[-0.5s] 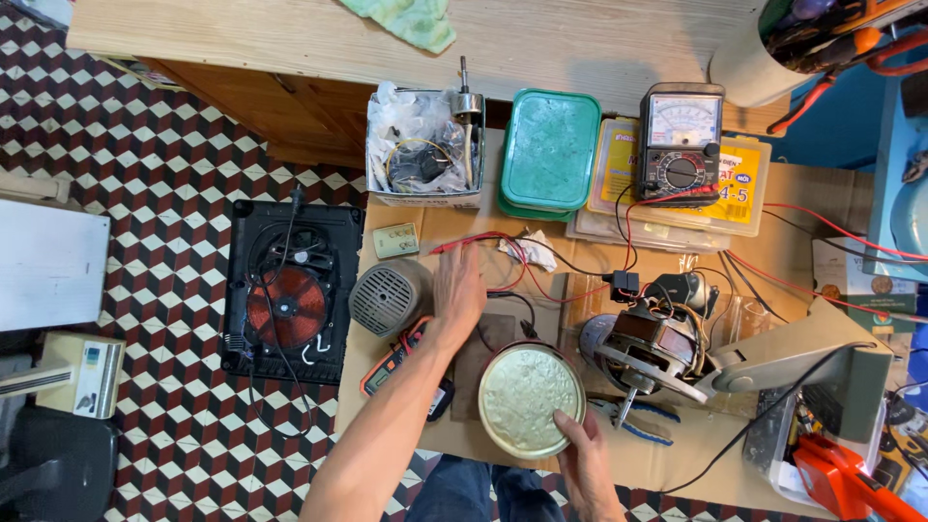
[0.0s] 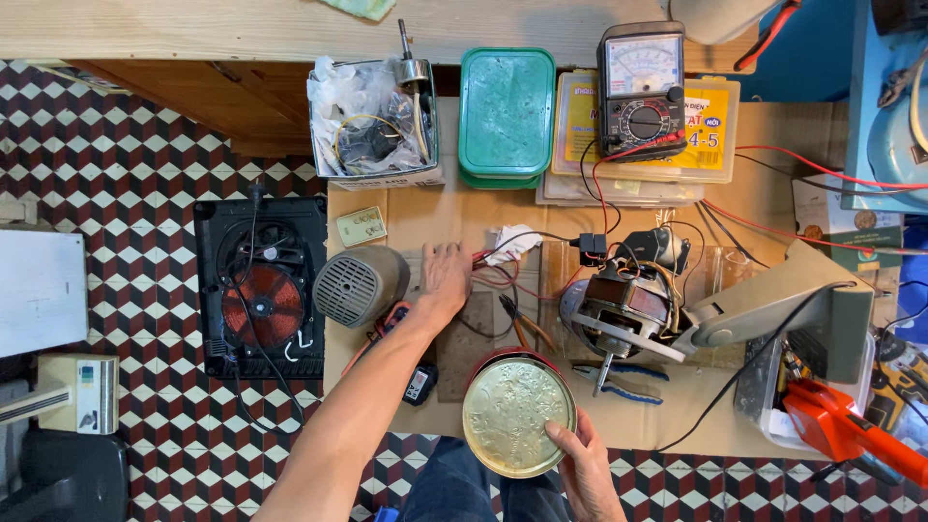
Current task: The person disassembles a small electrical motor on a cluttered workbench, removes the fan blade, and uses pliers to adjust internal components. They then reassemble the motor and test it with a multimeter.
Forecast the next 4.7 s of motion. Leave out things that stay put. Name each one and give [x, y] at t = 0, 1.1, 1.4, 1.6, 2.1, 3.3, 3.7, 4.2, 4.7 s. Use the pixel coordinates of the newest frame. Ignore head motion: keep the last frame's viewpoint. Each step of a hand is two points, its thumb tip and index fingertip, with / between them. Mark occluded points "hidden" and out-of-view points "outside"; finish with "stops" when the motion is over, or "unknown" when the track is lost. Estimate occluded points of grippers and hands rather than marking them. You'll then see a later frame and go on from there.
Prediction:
round tin with gold lid: [518, 416] [423, 227] [431, 230] stops
red and black test leads: [490, 267] [552, 246] [541, 267] [467, 272] [456, 298] stops
metal motor shaft: [603, 373] [603, 373] [603, 373] [603, 373] [603, 373] [583, 361] [585, 362] [591, 368] [595, 374]
left hand: [465, 273]/[463, 252] [560, 286]/[549, 276] [533, 307]/[526, 294] [476, 285]/[455, 255] [531, 347]/[523, 335] [552, 356]/[570, 366] [590, 369]/[550, 358] [577, 368]/[571, 371] [576, 372]/[579, 377]
right hand: [553, 427]/[552, 404] [454, 239]/[468, 236] [458, 305]/[473, 284] [505, 415]/[516, 386] [661, 488]/[672, 465] [672, 416]/[663, 382] [662, 416]/[656, 382] stops

